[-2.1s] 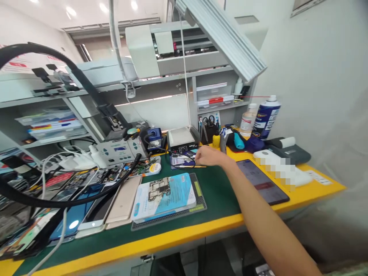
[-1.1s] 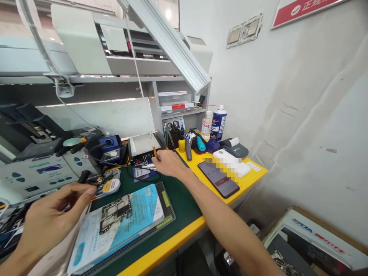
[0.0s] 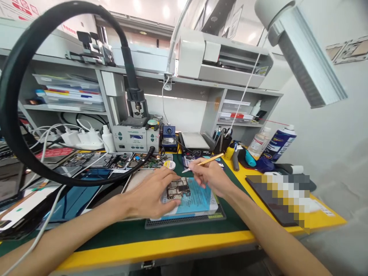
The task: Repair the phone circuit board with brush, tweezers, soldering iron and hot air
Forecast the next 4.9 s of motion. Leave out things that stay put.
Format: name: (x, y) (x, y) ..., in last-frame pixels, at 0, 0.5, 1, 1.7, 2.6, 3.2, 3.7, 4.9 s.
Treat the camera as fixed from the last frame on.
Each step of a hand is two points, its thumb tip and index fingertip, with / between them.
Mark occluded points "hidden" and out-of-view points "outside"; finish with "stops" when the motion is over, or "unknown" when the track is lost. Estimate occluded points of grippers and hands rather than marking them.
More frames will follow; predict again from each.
gold-handled brush tool: (207, 161) (214, 156) (242, 143) (216, 169) (227, 152) (233, 157) (241, 172) hidden
metal tweezers: hidden hidden hidden hidden hidden (214, 154) (218, 164) hidden
right hand: (189, 165)/(192, 168) (196, 158)/(195, 169) (223, 142)/(220, 150) (212, 169)/(212, 167) (211, 150)/(216, 148) (219, 141)/(218, 145) (230, 141)/(220, 144) unknown

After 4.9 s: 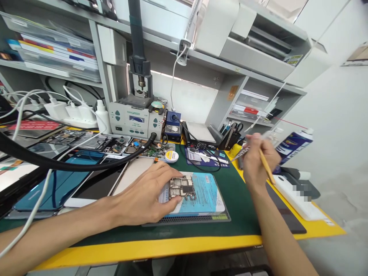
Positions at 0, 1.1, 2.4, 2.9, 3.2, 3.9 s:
phone circuit board: (182, 186) (182, 189) (182, 180) (163, 151) (168, 135) (151, 134)
metal tweezers: hidden (215, 152) hidden (197, 177) (211, 161) (190, 167)
left hand: (177, 197)/(182, 180) (178, 198)/(181, 180) (178, 189)/(181, 165) (150, 119)/(178, 134) (157, 121)/(177, 120) (140, 121)/(160, 116)

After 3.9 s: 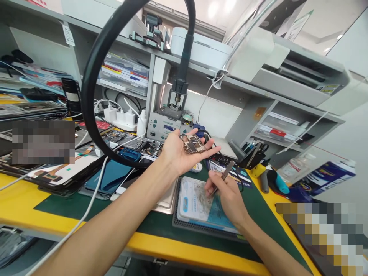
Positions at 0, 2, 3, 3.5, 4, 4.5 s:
phone circuit board: (192, 143) (204, 165) (215, 193) (210, 194) stops
metal tweezers: (223, 178) (247, 187) (264, 168) (266, 170) (262, 169) (263, 167)
left hand: (179, 131)/(196, 129) (196, 151)/(212, 153) (214, 182)/(209, 184) (191, 63)/(184, 69) unknown
right hand: (208, 169)/(208, 189) (218, 180)/(216, 173) (249, 156)/(243, 157) (255, 157)/(247, 157) (248, 156)/(241, 155) (248, 155)/(242, 154)

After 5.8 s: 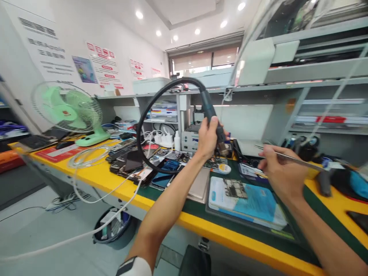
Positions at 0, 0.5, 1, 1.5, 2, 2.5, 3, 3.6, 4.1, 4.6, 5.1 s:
metal tweezers: (287, 157) (260, 170) (261, 181) (256, 183) stops
hot air gun with black hose: (213, 123) (215, 136) (226, 142) (233, 140) (228, 139) stops
left hand: (215, 114)/(217, 121) (213, 125)/(222, 137) (223, 133)/(235, 146) (233, 137)/(243, 151) (228, 135)/(237, 149) (227, 138)/(237, 152) (227, 139)/(238, 154) stops
right hand: (261, 147)/(260, 150) (248, 173)/(247, 174) (245, 183)/(248, 186) (241, 187)/(244, 188) (239, 188)/(241, 191) stops

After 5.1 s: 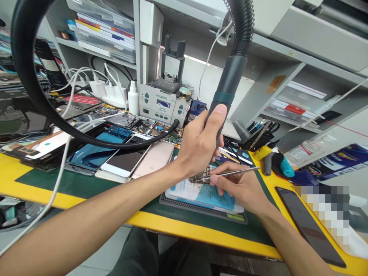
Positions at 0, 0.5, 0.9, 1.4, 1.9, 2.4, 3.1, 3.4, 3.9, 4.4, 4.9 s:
left hand: (227, 100)/(226, 133) (226, 99)/(226, 133) (224, 99)/(225, 132) (220, 98)/(223, 130) (223, 98)/(223, 131) stops

